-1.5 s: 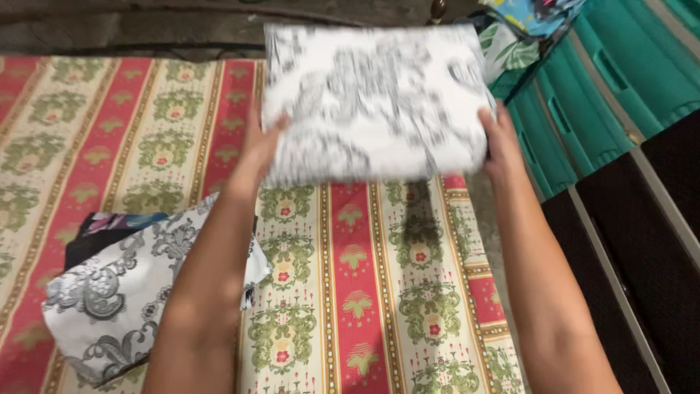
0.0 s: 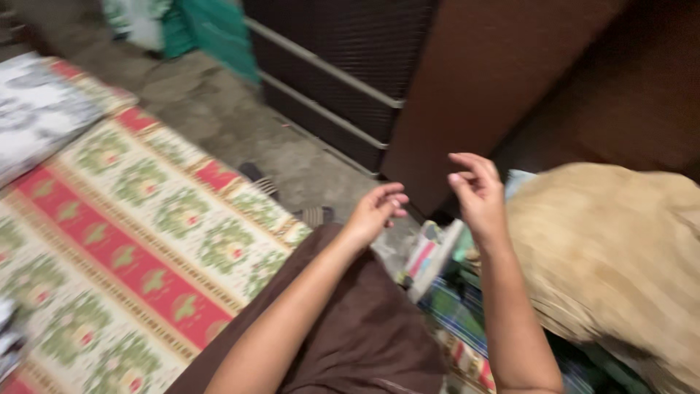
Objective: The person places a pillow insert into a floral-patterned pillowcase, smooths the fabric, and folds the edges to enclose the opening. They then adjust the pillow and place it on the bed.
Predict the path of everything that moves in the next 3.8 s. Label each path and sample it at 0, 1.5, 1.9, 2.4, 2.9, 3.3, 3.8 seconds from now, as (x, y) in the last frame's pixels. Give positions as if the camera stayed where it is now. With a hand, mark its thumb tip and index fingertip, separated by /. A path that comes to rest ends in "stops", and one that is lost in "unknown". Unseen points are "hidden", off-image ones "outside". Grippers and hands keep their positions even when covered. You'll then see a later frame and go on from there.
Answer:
tan stained pillow insert: (607, 263) (524, 175) (21, 193) (232, 291) (209, 292) (215, 285) (241, 292)
left hand: (394, 201)/(398, 188) (367, 136)/(378, 124) (13, 71)/(55, 107) (366, 269)/(359, 268) (240, 375)/(215, 364) (190, 369)/(179, 372) (44, 374)/(66, 370)
right hand: (452, 177)/(453, 158) (564, 210)/(620, 194) (219, 196)/(225, 171) (230, 345)/(254, 344) (327, 311)/(302, 296) (344, 284)/(317, 268) (353, 140)/(341, 137)

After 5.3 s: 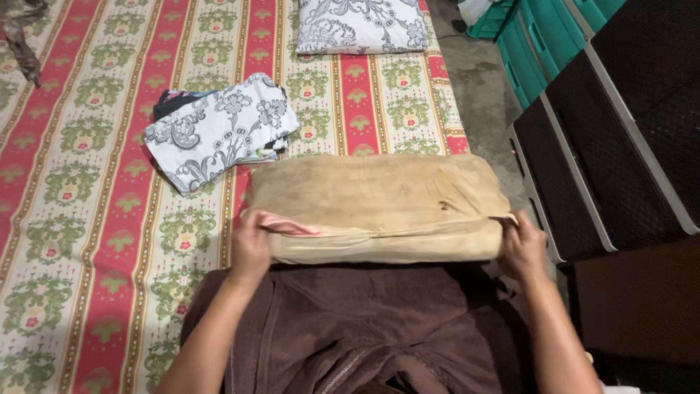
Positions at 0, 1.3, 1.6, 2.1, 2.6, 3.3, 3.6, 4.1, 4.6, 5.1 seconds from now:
tan stained pillow insert: (377, 208) (382, 259) (375, 252) (423, 206) (375, 198) (661, 154) (633, 211) (600, 241) (602, 62) (356, 218)
left hand: (264, 228)/(272, 223) (289, 288)/(290, 260) (302, 287)/(317, 266) (327, 107)/(343, 104) (350, 274)/(309, 250) (589, 112)/(592, 115) (558, 128)/(562, 140) (557, 153)/(561, 166) outside (294, 303)/(299, 296)
right hand: (503, 223)/(503, 221) (478, 268)/(486, 273) (472, 260)/(503, 225) (501, 255)/(547, 237) (482, 274)/(487, 255) outside outside outside outside (471, 315)/(457, 311)

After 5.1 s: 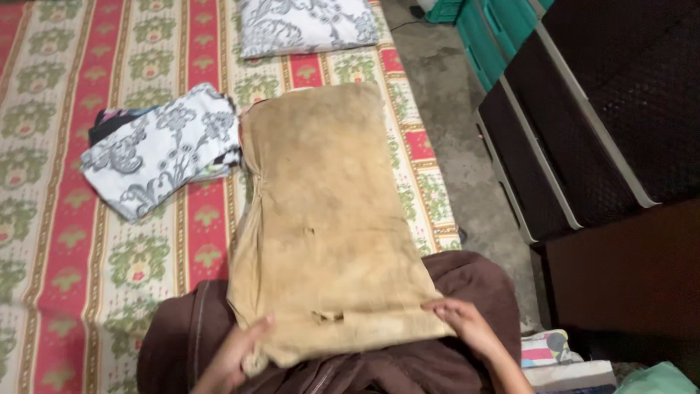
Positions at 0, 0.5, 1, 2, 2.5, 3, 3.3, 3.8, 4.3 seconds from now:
tan stained pillow insert: (326, 224) (334, 195) (328, 197) (344, 194) (342, 196) (349, 199) (355, 192) (374, 251) (371, 246)
left hand: (270, 317)/(277, 309) (253, 284)/(277, 271) (354, 265)/(324, 243) (316, 238)/(323, 225) (288, 244)/(264, 238) (329, 231)/(323, 224) (351, 222)/(345, 212) (321, 298)/(344, 287) (427, 309)/(446, 285)
right hand: (446, 307)/(433, 304) (468, 261)/(455, 249) (381, 247)/(379, 230) (348, 260)/(348, 235) (341, 258)/(339, 234) (317, 291)/(338, 252) (363, 248)/(370, 224) (464, 293)/(452, 275) (475, 323)/(474, 275)

